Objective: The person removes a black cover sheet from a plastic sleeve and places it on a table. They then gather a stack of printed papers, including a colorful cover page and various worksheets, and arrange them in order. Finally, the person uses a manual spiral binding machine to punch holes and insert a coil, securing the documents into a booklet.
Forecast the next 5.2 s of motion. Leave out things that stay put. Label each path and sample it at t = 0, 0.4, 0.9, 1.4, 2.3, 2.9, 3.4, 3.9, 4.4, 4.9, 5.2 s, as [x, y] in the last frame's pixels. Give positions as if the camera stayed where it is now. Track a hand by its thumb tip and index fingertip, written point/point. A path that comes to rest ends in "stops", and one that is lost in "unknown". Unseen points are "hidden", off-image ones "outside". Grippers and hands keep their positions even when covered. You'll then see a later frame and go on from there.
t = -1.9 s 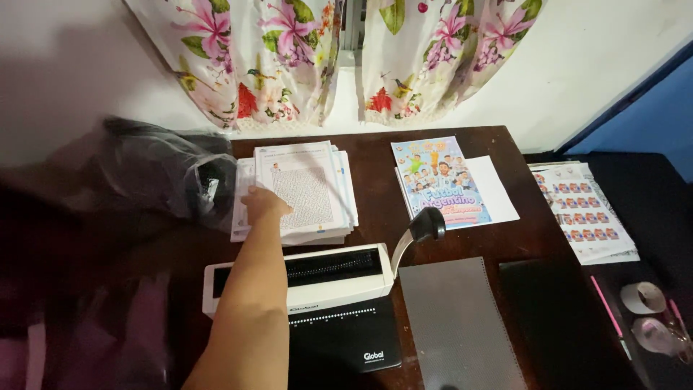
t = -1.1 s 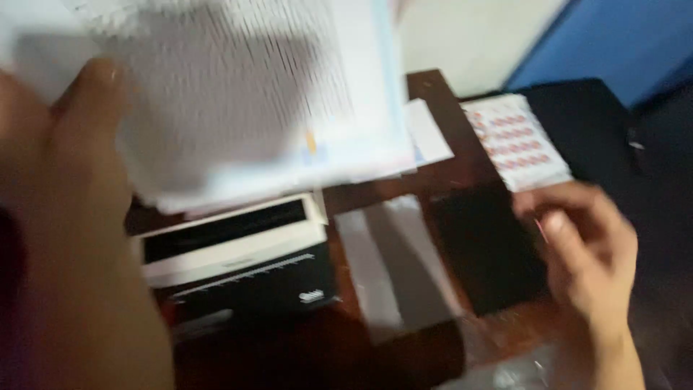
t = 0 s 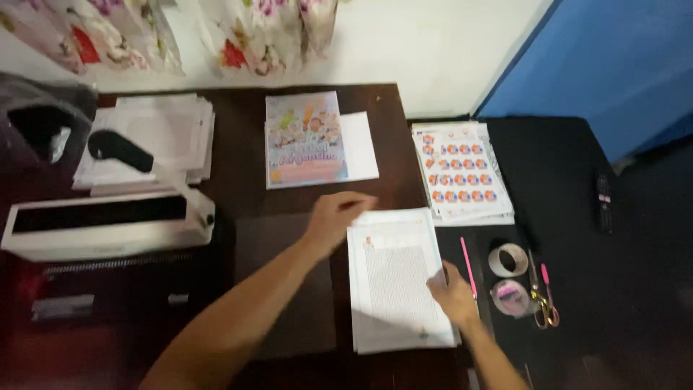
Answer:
colorful Futbol Argentino cover with first pages: [305, 139] [305, 139] [299, 136] [314, 154] [396, 270] [395, 272] [399, 271] [410, 225] [364, 260] [364, 275] [364, 272]
left hand: [360, 211]/[364, 211] [389, 219]/[390, 218] [320, 174]/[318, 175] [336, 183]/[332, 186] [373, 314]/[368, 295] [375, 327]/[363, 300] [370, 328]/[364, 299] [340, 285]/[340, 270] [293, 266]/[292, 260] [311, 277]/[307, 271] [310, 275]/[307, 268]
right hand: [429, 280]/[443, 260] [424, 275]/[439, 258] [421, 274]/[442, 257] [423, 277]/[436, 263] [433, 279]/[438, 275] [429, 285]/[441, 276] [429, 281]/[436, 276] [411, 292]/[418, 277] [423, 271]/[423, 254] [411, 291]/[414, 280] [405, 293]/[408, 278]

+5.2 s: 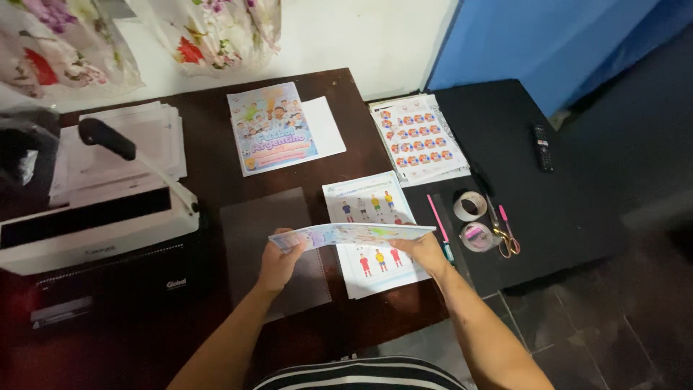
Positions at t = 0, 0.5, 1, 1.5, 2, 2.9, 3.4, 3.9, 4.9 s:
colorful Futbol Argentino cover with first pages: [352, 234] [281, 262] [159, 305] [134, 298] [138, 293] [125, 292] [123, 295] [120, 296] [126, 291]
binding machine lever with black handle: [125, 148] [125, 148] [125, 148] [125, 148] [125, 148] [125, 148] [125, 148] [125, 148] [233, 268]
left hand: [302, 244]/[298, 239] [226, 286]/[190, 257] [102, 325]/[89, 301] [81, 318]/[75, 293] [67, 334]/[54, 319] [50, 336]/[36, 328] [106, 328]/[125, 282] [121, 330]/[128, 284] [129, 320]/[127, 280]
right hand: [392, 243]/[392, 232] [328, 264]/[329, 240] [202, 289]/[220, 255] [171, 283]/[195, 253] [191, 274]/[219, 247] [197, 283]/[213, 257] [183, 280]/[200, 263] [196, 264]/[210, 249] [223, 285]/[224, 258]

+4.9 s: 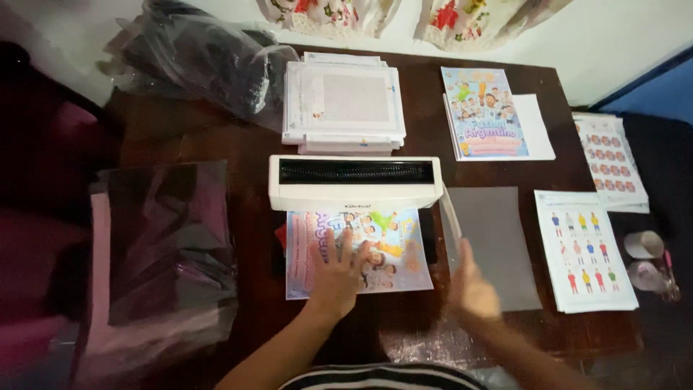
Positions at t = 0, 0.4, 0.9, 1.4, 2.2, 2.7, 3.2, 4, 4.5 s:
colorful Futbol Argentino cover with first pages: [357, 252] [350, 255] [354, 261] [357, 273] [484, 241] [479, 250] [486, 250] stops
binding machine lever with black handle: [460, 255] [464, 269] [491, 135] [510, 127] stops
left hand: [357, 282]/[362, 242] [359, 280]/[362, 243] [351, 289]/[361, 249] [363, 306]/[366, 278] [465, 251]/[461, 238] [466, 256]/[444, 235] [485, 265]/[467, 236] [560, 305]/[565, 281] [568, 308]/[571, 281]
right hand: [463, 271]/[466, 244] [474, 283]/[483, 252] [495, 118]/[518, 92] [488, 329]/[503, 300] [537, 279]/[541, 260] [528, 278]/[534, 259] [595, 271]/[610, 263] [611, 268]/[625, 269] [614, 266]/[624, 267]

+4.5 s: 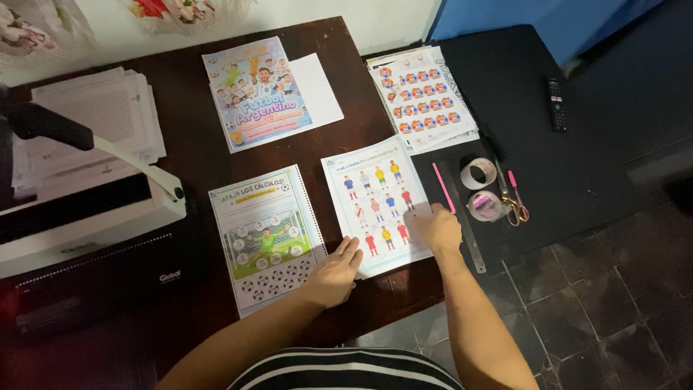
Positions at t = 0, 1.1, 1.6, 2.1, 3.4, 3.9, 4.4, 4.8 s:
worksheet batch with soccer jerseys page: [380, 205] [381, 205] [377, 199] [358, 168] [311, 244] [193, 244] [113, 276] [131, 277]
left hand: [351, 281]/[356, 250] [348, 282]/[356, 248] [349, 281]/[358, 247] [336, 258]/[343, 256] [245, 260]/[235, 239] [102, 285]/[97, 271] [39, 303]/[29, 287] [57, 310]/[51, 294]
right hand: [412, 216]/[429, 213] [417, 213]/[422, 204] [415, 214]/[426, 199] [379, 229]/[384, 213] [392, 261]/[382, 233] [262, 248]/[260, 236] [163, 279]/[162, 270] [185, 285]/[184, 276]

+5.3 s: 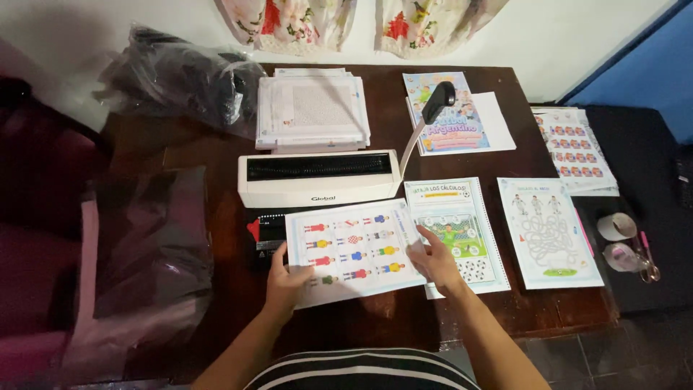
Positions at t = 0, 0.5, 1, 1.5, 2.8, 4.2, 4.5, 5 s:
worksheet batch with soccer jerseys page: [355, 251] [357, 251] [341, 243] [328, 237] [325, 245] [321, 240] [326, 246] [330, 251]
binding machine lever with black handle: [431, 112] [431, 112] [431, 112] [431, 112] [434, 116] [437, 237] [426, 120] [431, 106]
left hand: [311, 268]/[292, 244] [314, 267]/[294, 239] [297, 257]/[273, 232] [277, 266]/[261, 239] [323, 270]/[336, 236] [322, 261]/[327, 231] [326, 271]/[333, 239] [329, 280]/[339, 253]
right hand: [410, 254]/[419, 228] [414, 250]/[420, 228] [394, 247]/[402, 225] [379, 242]/[392, 219] [448, 81]/[464, 62] [436, 238]/[443, 228] [428, 104]/[433, 91] [438, 267]/[472, 233]

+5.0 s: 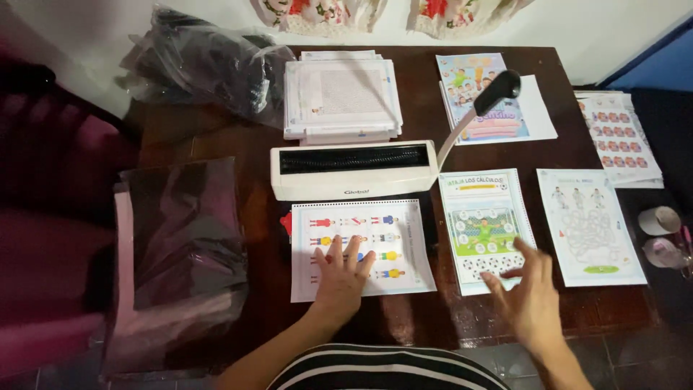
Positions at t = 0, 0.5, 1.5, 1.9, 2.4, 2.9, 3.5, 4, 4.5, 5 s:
worksheet batch with soccer jerseys page: [361, 249] [445, 227] [485, 231] stops
worksheet batch with tangled-line maze page: [589, 225] [589, 225] [589, 225] [589, 225] [579, 224] [581, 224] [576, 223] [671, 179] [448, 200] [382, 201]
left hand: [361, 280]/[371, 252] [412, 260]/[414, 244] [471, 237]/[452, 205] [476, 243]/[471, 218] [564, 291]/[571, 263] [559, 289]/[562, 262] [558, 290]/[562, 262] [600, 249]/[584, 246] [384, 205]/[376, 193] [326, 212]/[318, 200]
right hand: [485, 273]/[524, 238] [500, 304]/[514, 272] [535, 259]/[542, 243] [571, 251]/[584, 241] [616, 253]/[639, 250] [616, 252]/[642, 249] [625, 247]/[636, 242] [672, 245]/[670, 233] [520, 208]/[517, 191] [431, 213]/[431, 202]

